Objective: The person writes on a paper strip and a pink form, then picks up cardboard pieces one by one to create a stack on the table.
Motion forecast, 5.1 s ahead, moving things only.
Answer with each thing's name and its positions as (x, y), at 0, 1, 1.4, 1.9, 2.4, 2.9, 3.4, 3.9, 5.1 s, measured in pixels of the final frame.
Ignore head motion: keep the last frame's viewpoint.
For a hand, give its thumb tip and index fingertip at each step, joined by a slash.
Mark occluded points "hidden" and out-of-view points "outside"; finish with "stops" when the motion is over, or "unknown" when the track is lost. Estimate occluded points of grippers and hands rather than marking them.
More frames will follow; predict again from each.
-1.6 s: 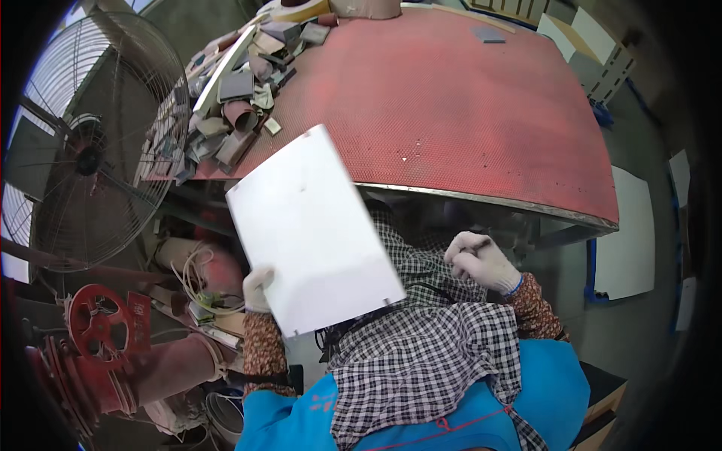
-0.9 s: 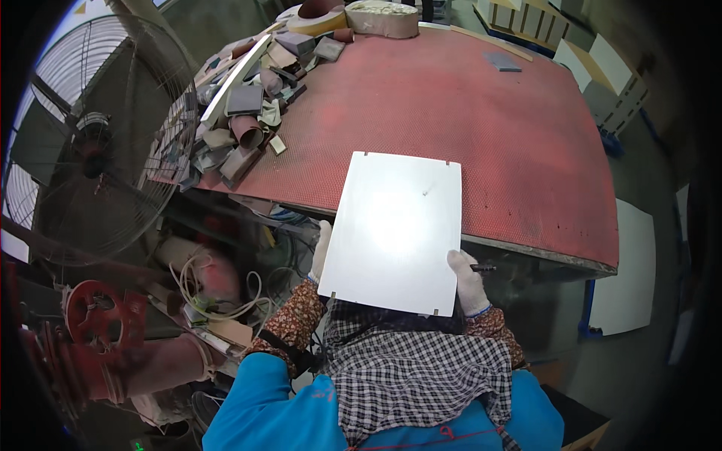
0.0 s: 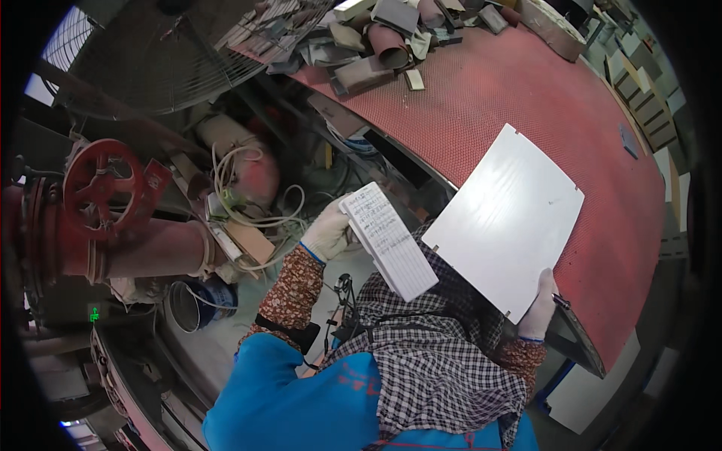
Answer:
white rectangular board: (508, 221) (518, 205) stops
folded paper strip with handwritten grid: (389, 240) (531, 190) (526, 198) (529, 200) (531, 200) (524, 200) (526, 201) (529, 202) (523, 197)
black pen: (558, 300) (561, 255) (564, 227) (561, 226) (562, 228) (552, 225) (558, 226) (560, 227) (547, 224)
left hand: (362, 206)/(371, 196) (520, 191)/(539, 168) (503, 232)/(516, 220) (507, 233)/(521, 213) (512, 231)/(528, 207) (507, 229)/(523, 208) (511, 231)/(525, 207) (514, 232)/(525, 207) (508, 244)/(516, 211)
right hand: (548, 271)/(531, 262) (573, 239)/(551, 234) (555, 205)/(552, 204) (550, 206)/(549, 204) (550, 206)/(548, 206) (540, 204)/(538, 204) (546, 206)/(544, 206) (547, 206)/(544, 210) (536, 201)/(533, 204)

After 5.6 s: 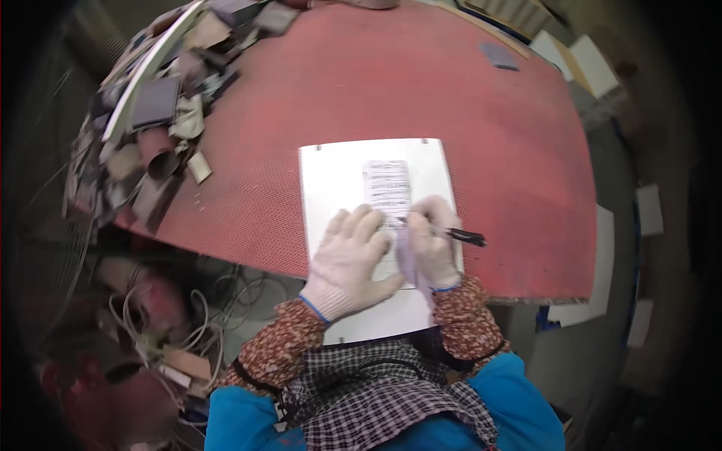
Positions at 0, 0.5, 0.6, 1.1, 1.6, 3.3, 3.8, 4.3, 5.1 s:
folded paper strip with handwritten grid: (391, 222) (386, 226) (385, 226) (384, 225) (386, 222) (387, 228) (387, 228) (387, 228) (366, 225)
black pen: (443, 231) (439, 231) (439, 230) (436, 230) (423, 227) (390, 213) (392, 214) (396, 216) (390, 218)
right hand: (415, 213)/(412, 219) (413, 214)/(411, 219) (411, 214)/(410, 219) (408, 213)/(408, 218) (399, 209)/(393, 207) (375, 203)/(379, 195) (376, 202)/(380, 196) (379, 204)/(382, 196) (377, 207)/(373, 203)

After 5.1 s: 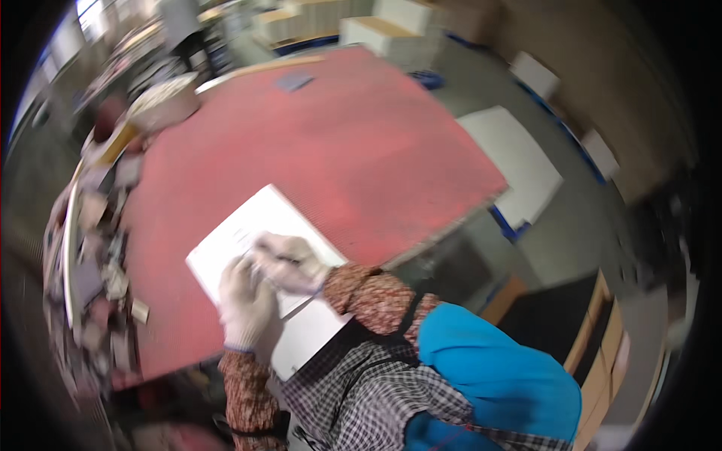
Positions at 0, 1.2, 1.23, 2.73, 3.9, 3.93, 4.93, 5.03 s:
folded paper strip with handwritten grid: (269, 271) (286, 256) stops
black pen: (278, 255) (320, 239) stops
left hand: (262, 279)/(251, 259) (288, 276)/(276, 254) stops
right hand: (261, 253)/(260, 252) (295, 242)/(295, 235) stops

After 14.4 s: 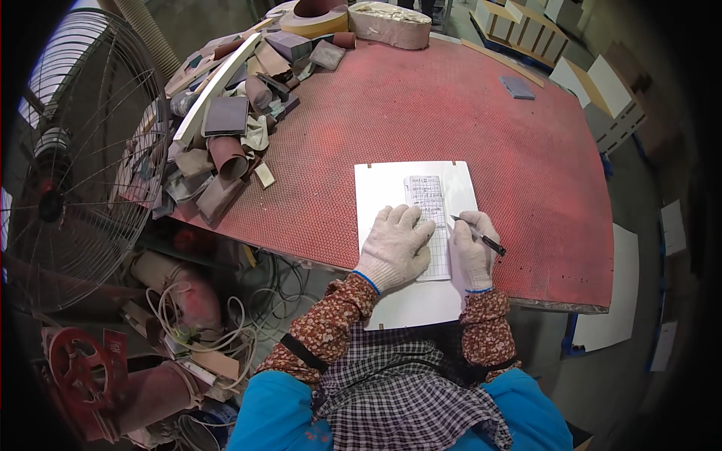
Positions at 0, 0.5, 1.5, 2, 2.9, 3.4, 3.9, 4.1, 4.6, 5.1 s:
folded paper strip with handwritten grid: (428, 228) (426, 229) (427, 220) (426, 219) (426, 220) (426, 220) (426, 219) (422, 225) (381, 264) (407, 245)
black pen: (479, 235) (478, 233) (481, 236) (464, 245) (474, 245) (474, 245) (470, 241) (442, 243) (412, 291) (465, 264)
left hand: (422, 249)/(427, 227) (418, 257)/(411, 240) (427, 272)/(415, 230) (427, 273)/(416, 234) (429, 279)/(416, 236) (424, 269)/(415, 239) (422, 266)/(412, 237) (415, 268)/(407, 245) (378, 303)/(369, 280) (414, 295)/(398, 264)
right hand: (458, 224)/(459, 219) (460, 219)/(460, 212) (462, 221)/(459, 220) (442, 235)/(442, 230) (452, 234)/(451, 238) (452, 233)/(450, 238) (455, 219)/(454, 211) (436, 229)/(441, 210) (401, 277)/(404, 255) (448, 248)/(445, 235)

